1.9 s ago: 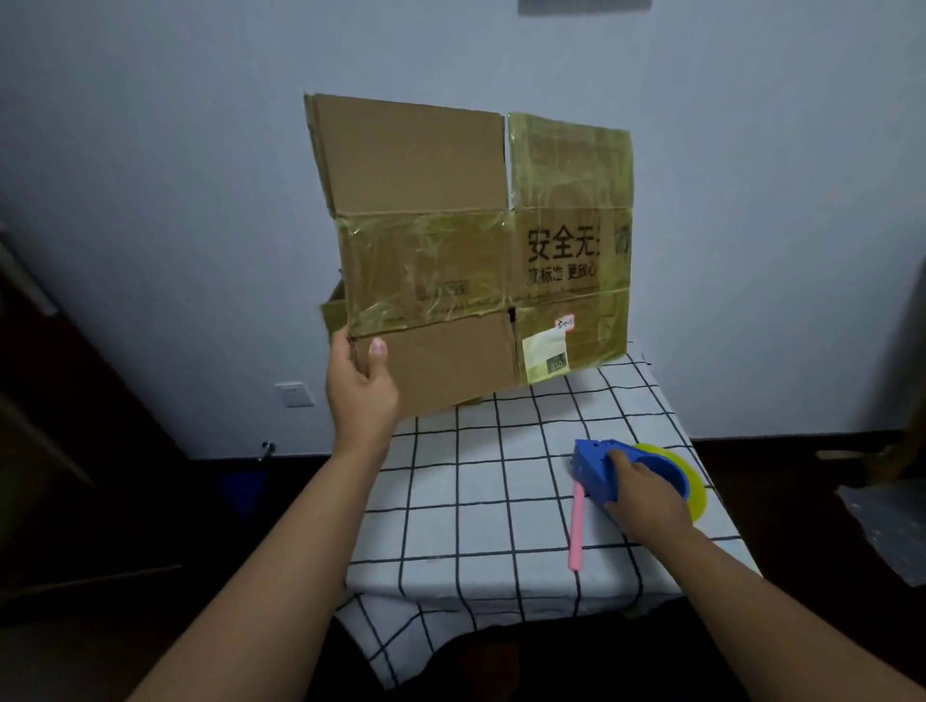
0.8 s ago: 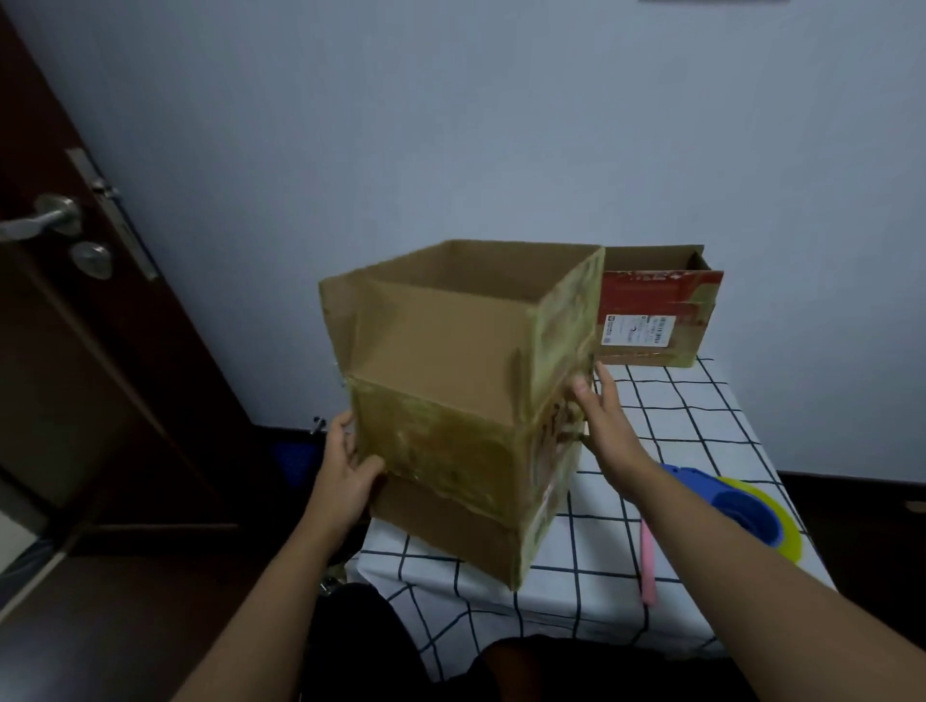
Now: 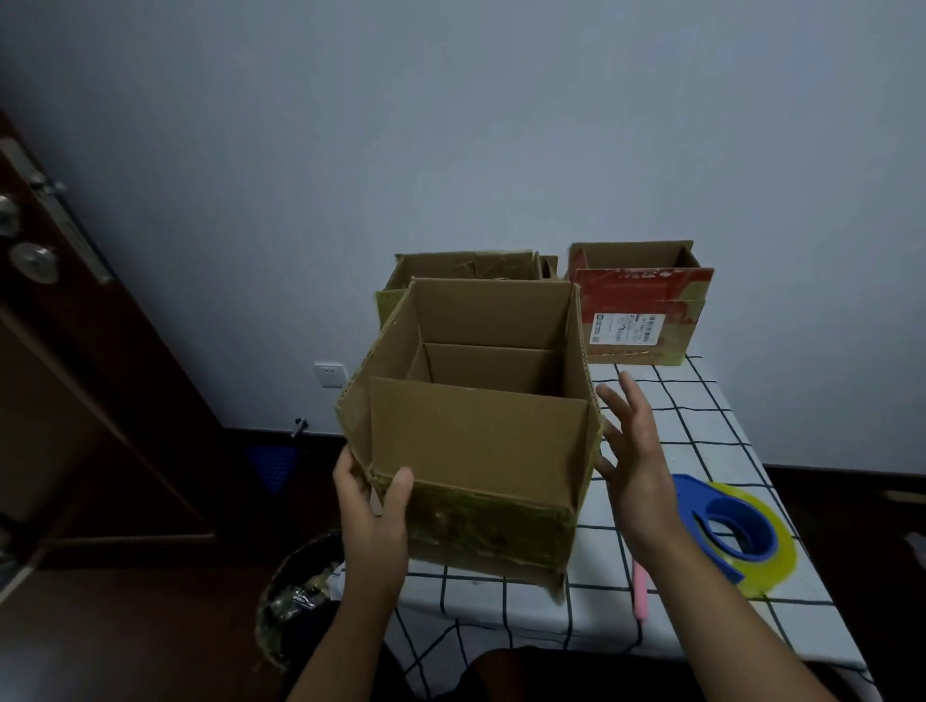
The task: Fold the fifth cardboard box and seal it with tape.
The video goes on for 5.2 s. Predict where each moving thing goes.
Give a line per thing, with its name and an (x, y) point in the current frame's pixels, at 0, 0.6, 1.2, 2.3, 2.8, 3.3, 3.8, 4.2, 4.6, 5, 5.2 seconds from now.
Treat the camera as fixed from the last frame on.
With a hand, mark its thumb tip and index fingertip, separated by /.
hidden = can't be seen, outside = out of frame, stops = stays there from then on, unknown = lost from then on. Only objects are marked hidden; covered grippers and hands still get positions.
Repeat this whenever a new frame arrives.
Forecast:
brown cardboard box with yellowish tape and black Chinese print: (475, 431) (476, 425) (482, 428) (500, 419) (503, 418) (500, 415) (499, 418) (496, 421) (492, 426) stops
left hand: (406, 457)/(363, 433) (408, 438)/(379, 422) (371, 393)/(350, 391) (415, 414)/(422, 392) (446, 422)/(437, 375) (449, 378)/(432, 332) (430, 358)/(430, 341) (421, 423)/(434, 416) (422, 422)/(409, 392) (412, 423)/(405, 389) (444, 364)/(404, 284)
right hand: (627, 411)/(614, 370) (581, 446)/(569, 391) (625, 359)/(628, 334) (576, 461)/(585, 411) (577, 440)/(591, 396) (591, 436)/(587, 395) (589, 426)/(582, 406) (582, 414)/(598, 381) (565, 417)/(575, 380) (556, 434)/(572, 402) (556, 434)/(576, 402)

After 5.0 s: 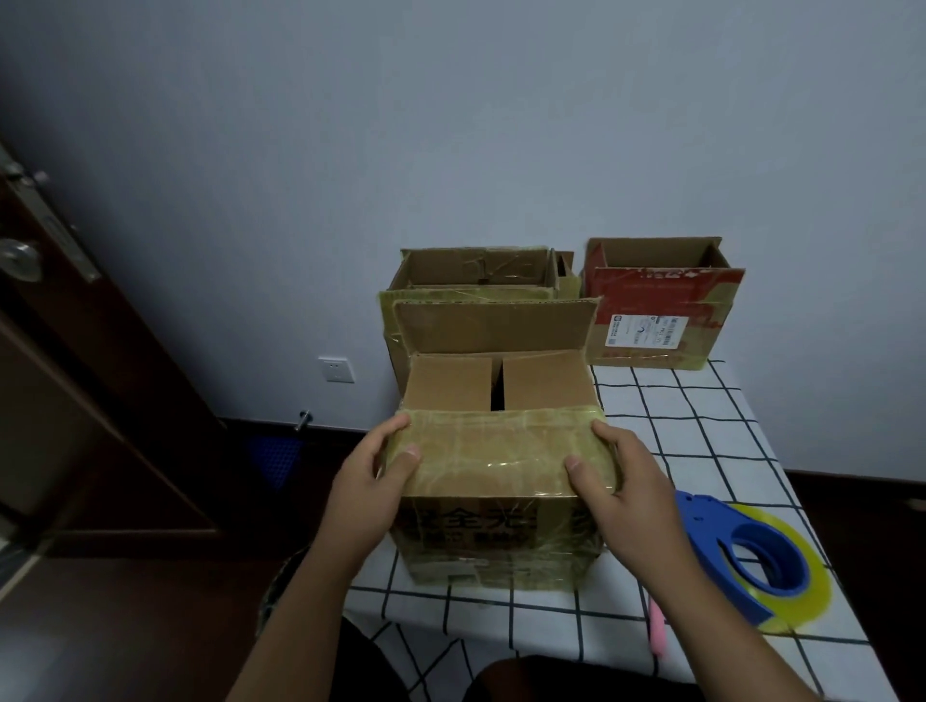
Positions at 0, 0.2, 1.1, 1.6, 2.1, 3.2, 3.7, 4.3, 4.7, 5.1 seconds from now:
brown cardboard box with yellowish tape and black Chinese print: (499, 452) (497, 453) (499, 463) (497, 470) (508, 479) (512, 473) stops
blue tape dispenser with yellow tape roll: (752, 560) (752, 560) (752, 560) (752, 560) (780, 574) (523, 397) (446, 361) (503, 360) (515, 359) (517, 360)
left hand: (415, 443)/(408, 405) (451, 380)/(407, 291) (519, 512)/(465, 389) (508, 522)/(467, 399) (508, 523)/(489, 404) (444, 392)/(452, 349) (392, 322)/(462, 347) (444, 301)/(467, 330) (453, 317)/(471, 322) (441, 333)/(462, 331)
right hand: (572, 459)/(591, 422) (572, 459)/(595, 422) (524, 442)/(531, 385) (688, 476)/(694, 454) (709, 566)/(731, 504) (539, 427)/(533, 346) (514, 340)/(506, 289) (516, 350)/(509, 302) stops

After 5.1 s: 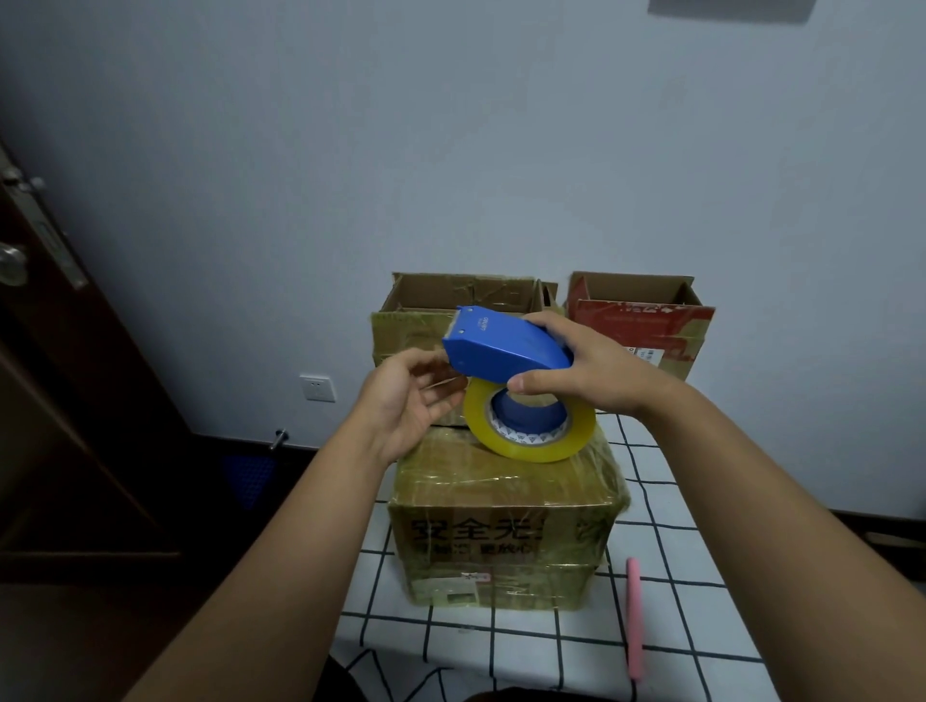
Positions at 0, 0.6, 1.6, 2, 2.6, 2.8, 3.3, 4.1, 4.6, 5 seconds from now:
blue tape dispenser with yellow tape roll: (521, 382) (566, 383) (546, 395) (525, 368) (496, 383) (490, 355) (463, 379) (390, 402) (426, 399) (525, 390)
left hand: (434, 355)/(454, 354) (446, 368)/(458, 363) (366, 372)/(375, 379) (390, 385)/(401, 393) (409, 382)/(418, 379) (412, 383)/(421, 377) (390, 410)/(396, 410) (434, 417)/(406, 398) (442, 440)/(420, 380) (441, 439)/(428, 383)
right hand: (510, 380)/(505, 329) (513, 379)/(507, 323) (502, 374)/(498, 325) (500, 347)/(487, 299) (504, 368)/(486, 319) (504, 340)/(488, 289) (491, 370)/(476, 322) (474, 378)/(459, 328) (471, 376)/(455, 313) (481, 380)/(457, 329)

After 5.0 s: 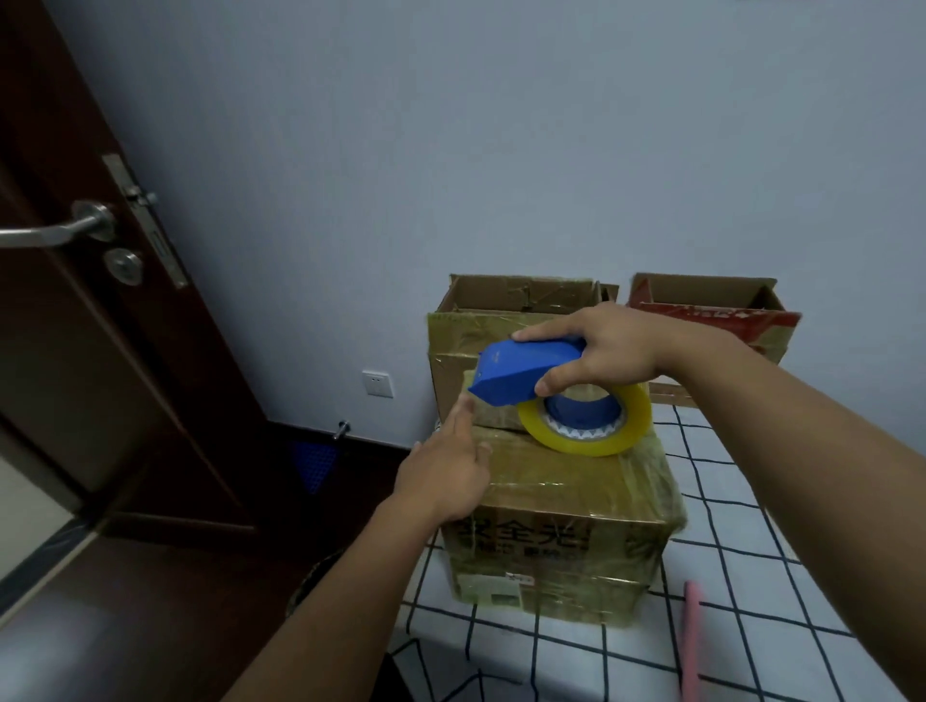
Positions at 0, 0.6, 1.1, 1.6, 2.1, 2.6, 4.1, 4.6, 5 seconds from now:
brown cardboard box with yellowish tape and black Chinese print: (557, 504) (563, 500) (567, 500) (564, 499) (561, 499) (568, 495) (561, 485) stops
blue tape dispenser with yellow tape roll: (564, 394) (643, 396) (638, 398) (629, 399) (629, 400) (682, 406) (734, 450) (728, 460) (743, 470)
left hand: (489, 439)/(479, 383) (498, 432)/(484, 388) (569, 470)/(526, 403) (576, 474)/(543, 410) (584, 473)/(553, 405) (585, 477)/(560, 397) (702, 506)/(647, 411) (693, 527)/(650, 416) (682, 519)/(648, 418)
right hand: (530, 382)/(508, 330) (604, 383)/(576, 335) (591, 388)/(564, 343) (579, 388)/(556, 344) (583, 388)/(558, 342) (644, 389)/(608, 345) (714, 441)/(684, 376) (710, 454)/(699, 385) (734, 470)/(717, 398)

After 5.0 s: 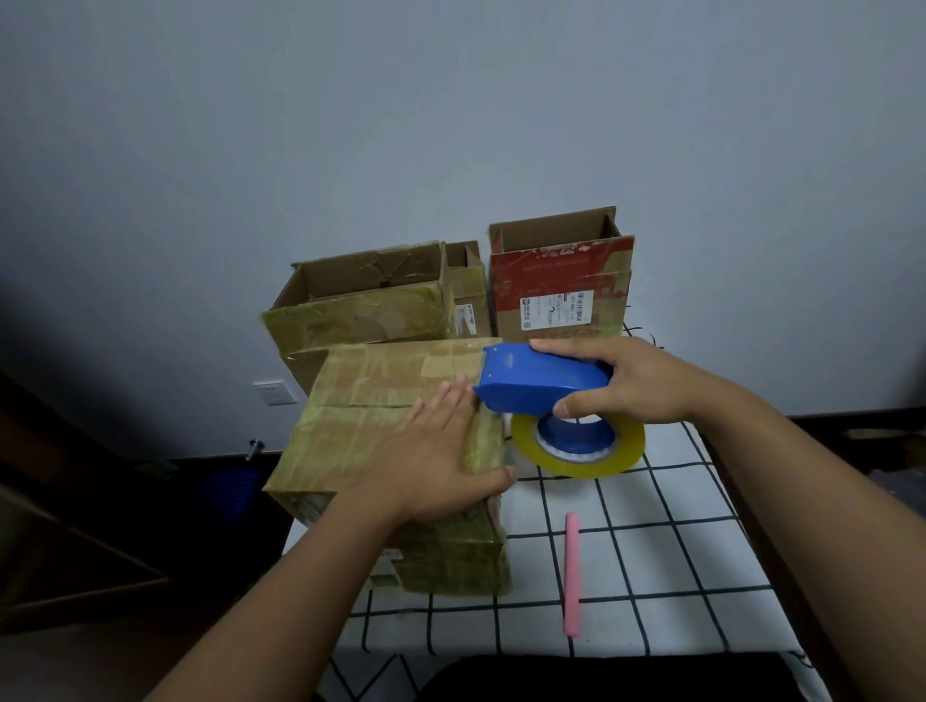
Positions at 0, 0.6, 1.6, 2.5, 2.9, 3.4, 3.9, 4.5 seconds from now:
brown cardboard box with yellowish tape and black Chinese print: (394, 463) (399, 459) (402, 459) (400, 453) (413, 471) (406, 462) (397, 472) (403, 475)
blue tape dispenser with yellow tape roll: (560, 405) (615, 424) (638, 478) (594, 441) stops
left hand: (515, 467)/(480, 374) (513, 472)/(514, 390) (516, 469)/(512, 392) (497, 416)/(479, 379) (484, 456)/(485, 379) (382, 522)/(434, 455) (410, 508)/(403, 432) (416, 497)/(410, 430)
right hand: (552, 408)/(528, 341) (610, 430)/(578, 363) (602, 487)/(575, 439) (581, 435)/(603, 386) (585, 434)/(609, 386) (582, 438)/(608, 388) (575, 446)/(610, 392) (576, 433)/(619, 366)

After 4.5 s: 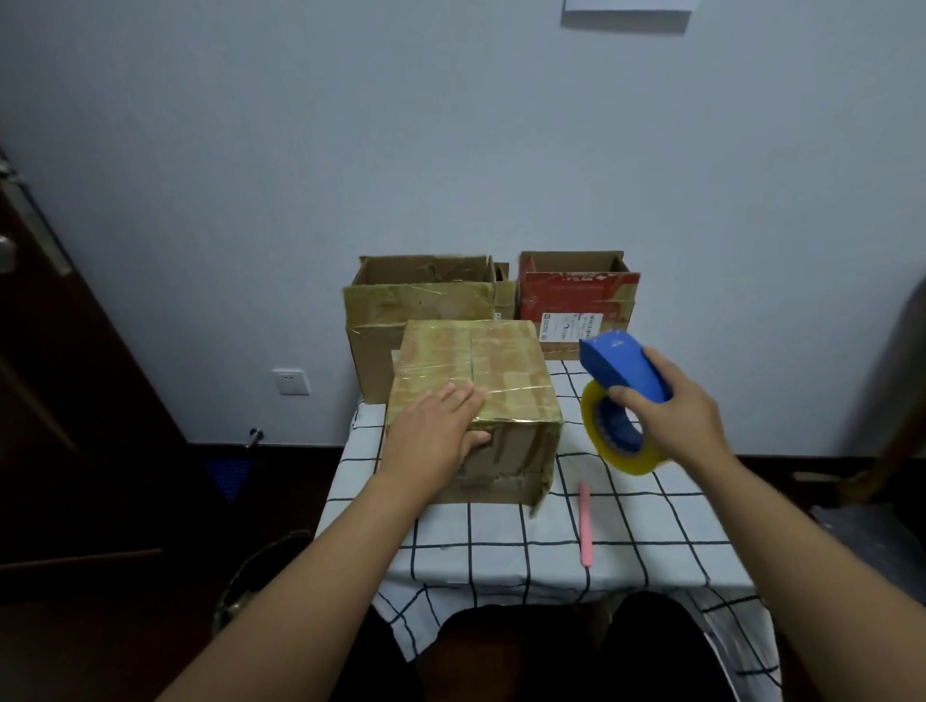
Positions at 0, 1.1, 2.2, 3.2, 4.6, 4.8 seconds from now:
blue tape dispenser with yellow tape roll: (625, 400) (507, 334) (535, 335) (595, 380) (598, 395) (597, 395)
left hand: (489, 426)/(484, 378) (438, 313)/(459, 319) (403, 328)/(409, 340) (367, 384)/(370, 401) (404, 398)/(402, 372) (442, 446)/(444, 406)
right hand: (614, 388)/(644, 345) (509, 333)/(485, 276) (517, 325)/(486, 272) (572, 374)/(530, 330) (571, 395)/(533, 352) (571, 395)/(533, 352)

